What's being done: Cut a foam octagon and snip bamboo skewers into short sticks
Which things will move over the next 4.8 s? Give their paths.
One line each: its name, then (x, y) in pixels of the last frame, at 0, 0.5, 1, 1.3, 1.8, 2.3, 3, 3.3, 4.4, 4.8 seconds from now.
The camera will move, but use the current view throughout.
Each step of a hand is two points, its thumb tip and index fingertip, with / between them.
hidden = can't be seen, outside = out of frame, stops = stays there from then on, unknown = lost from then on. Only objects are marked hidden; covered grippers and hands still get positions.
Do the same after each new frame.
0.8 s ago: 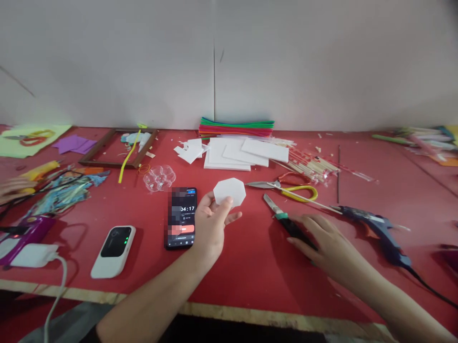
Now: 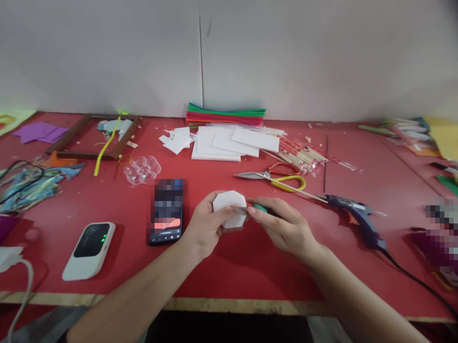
white foam octagon: (230, 208) (229, 209) (231, 212) (233, 215) (234, 219) (238, 224) (235, 219) (237, 221) (234, 219) (233, 215)
green and black utility knife: (259, 209) (267, 208) (266, 210) (270, 216) (274, 221) stops
left hand: (242, 204)/(233, 196) (241, 203)/(228, 196) (244, 205)/(232, 201) (245, 211)/(233, 208) (243, 223)/(235, 212) (249, 227)/(239, 221) (246, 222)/(235, 216) (247, 224)/(237, 217) (244, 220)/(234, 214) (243, 219)/(234, 213)
right hand: (262, 218)/(250, 210) (266, 218)/(253, 214) (266, 219)/(254, 221) (270, 223)/(261, 231) (273, 228)/(265, 235) (269, 229)/(263, 237) (274, 227)/(264, 235) (275, 228)/(264, 235) (278, 227)/(267, 235) (272, 230)/(264, 236)

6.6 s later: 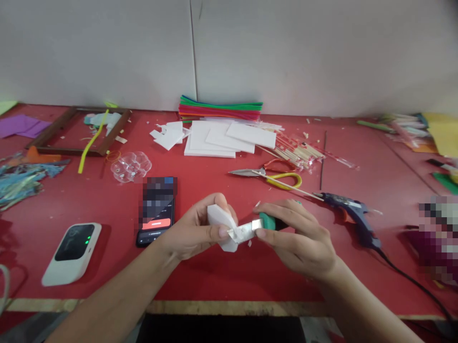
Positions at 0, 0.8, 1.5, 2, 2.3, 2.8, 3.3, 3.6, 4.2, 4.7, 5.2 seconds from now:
white foam octagon: (223, 227) (225, 228) (227, 201) (235, 208) (241, 218) (239, 221) (234, 219) (230, 212) (219, 203) (216, 201) (214, 200)
green and black utility knife: (267, 222) (265, 222) (283, 196) (297, 203) (301, 206) stops
left hand: (231, 232)/(224, 218) (235, 234)/(228, 224) (226, 202)/(229, 189) (223, 208)/(235, 193) (223, 210)/(242, 202) (222, 204)/(242, 204) (221, 200)/(242, 202) (219, 196)/(235, 187) (201, 185)/(214, 183) (196, 184)/(209, 182) (198, 185)/(209, 181)
right hand: (268, 228)/(259, 236) (267, 229)/(257, 238) (278, 197)/(271, 188) (272, 199)/(261, 191) (257, 207)/(248, 191) (255, 209)/(247, 197) (261, 200)/(255, 199) (265, 198)/(261, 190) (255, 210)/(244, 208) (268, 235)/(244, 221) (252, 244)/(240, 226)

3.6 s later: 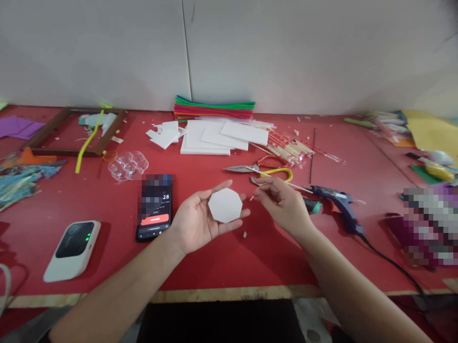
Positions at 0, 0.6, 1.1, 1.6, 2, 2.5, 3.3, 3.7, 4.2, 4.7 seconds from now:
white foam octagon: (225, 205) (214, 196) (211, 194) (210, 194) (217, 196) (218, 196) (229, 211) (230, 216) (230, 218) (230, 223)
green and black utility knife: (306, 204) (306, 204) (306, 204) (306, 204) (306, 204) (306, 204) (306, 204) (306, 204) (281, 193) hidden
left hand: (214, 190)/(229, 182) (198, 180)/(209, 177) (193, 179)/(204, 176) (194, 180)/(205, 176) (197, 181)/(216, 174) (204, 187)/(217, 173) (224, 211)/(232, 198) (225, 217)/(228, 204) (228, 242)/(238, 225) (230, 236)/(237, 225)
right hand: (258, 191)/(255, 184) (249, 203)/(239, 201) (262, 225)/(239, 214) (247, 234)/(236, 219) (241, 227)/(230, 221) (243, 232)/(237, 232) (163, 127)/(166, 121) (229, 136)/(226, 138) (274, 198)/(272, 191) (266, 213)/(249, 201)

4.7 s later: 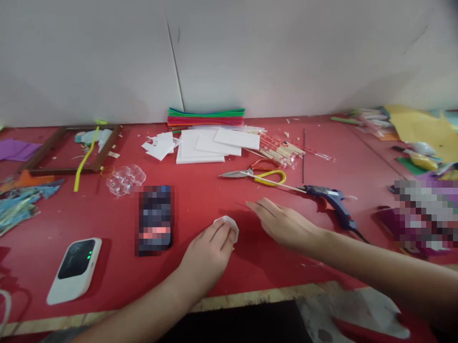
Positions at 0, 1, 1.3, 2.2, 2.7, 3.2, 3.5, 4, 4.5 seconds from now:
right hand: (263, 216)/(246, 205) (249, 227)/(232, 220) (248, 227)/(232, 221) (251, 227)/(234, 223) (249, 227)/(236, 225) (249, 229)/(234, 225) (252, 229)/(233, 224) (255, 230)/(236, 223) (257, 231)/(238, 224)

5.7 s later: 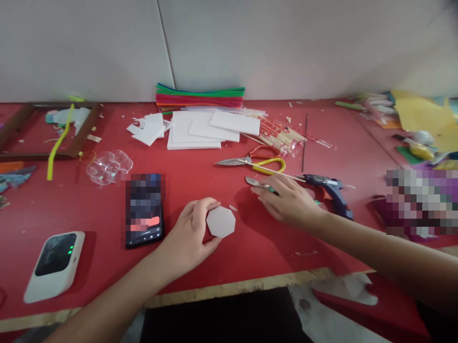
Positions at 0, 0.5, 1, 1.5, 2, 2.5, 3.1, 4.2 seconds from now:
green and black utility knife: (276, 191) (290, 198) (290, 198) (290, 198) (290, 198) (290, 198) (277, 192) hidden
thin white foam sliver: (233, 208) (232, 208) (235, 197) (220, 205) hidden hidden hidden hidden
left hand: (217, 235)/(218, 205) (216, 238)/(217, 207) (228, 235)/(212, 198) (218, 208)/(223, 208) (157, 134)/(157, 134) (170, 186)/(154, 159) (162, 193)/(153, 173) (225, 227)/(227, 203)
right hand: (262, 200)/(250, 191) (239, 201)/(238, 208) (242, 197)/(239, 202) (229, 200)/(227, 206) (233, 198)/(231, 194) (214, 246)/(212, 205) (273, 195)/(269, 188) (271, 111)/(274, 114)

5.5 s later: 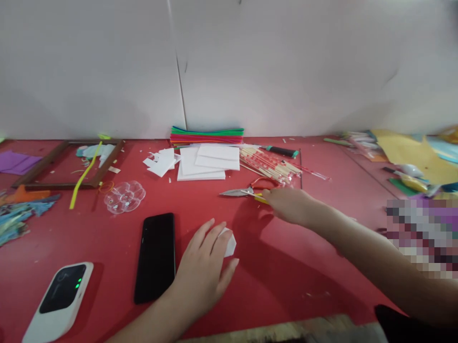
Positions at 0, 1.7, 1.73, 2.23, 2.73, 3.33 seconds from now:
pair of bamboo skewers: hidden (289, 155) (284, 152) (248, 189) (217, 237) (215, 233)
left hand: (232, 259)/(231, 232) (232, 269)/(239, 242) (232, 270)/(241, 243) (220, 241)/(218, 225) (206, 211)/(214, 208) (205, 205)/(209, 204)
right hand: (276, 206)/(266, 202) (278, 151)/(289, 163) (276, 154)/(283, 164) (240, 201)/(240, 212) (209, 241)/(218, 256) (222, 240)/(218, 253)

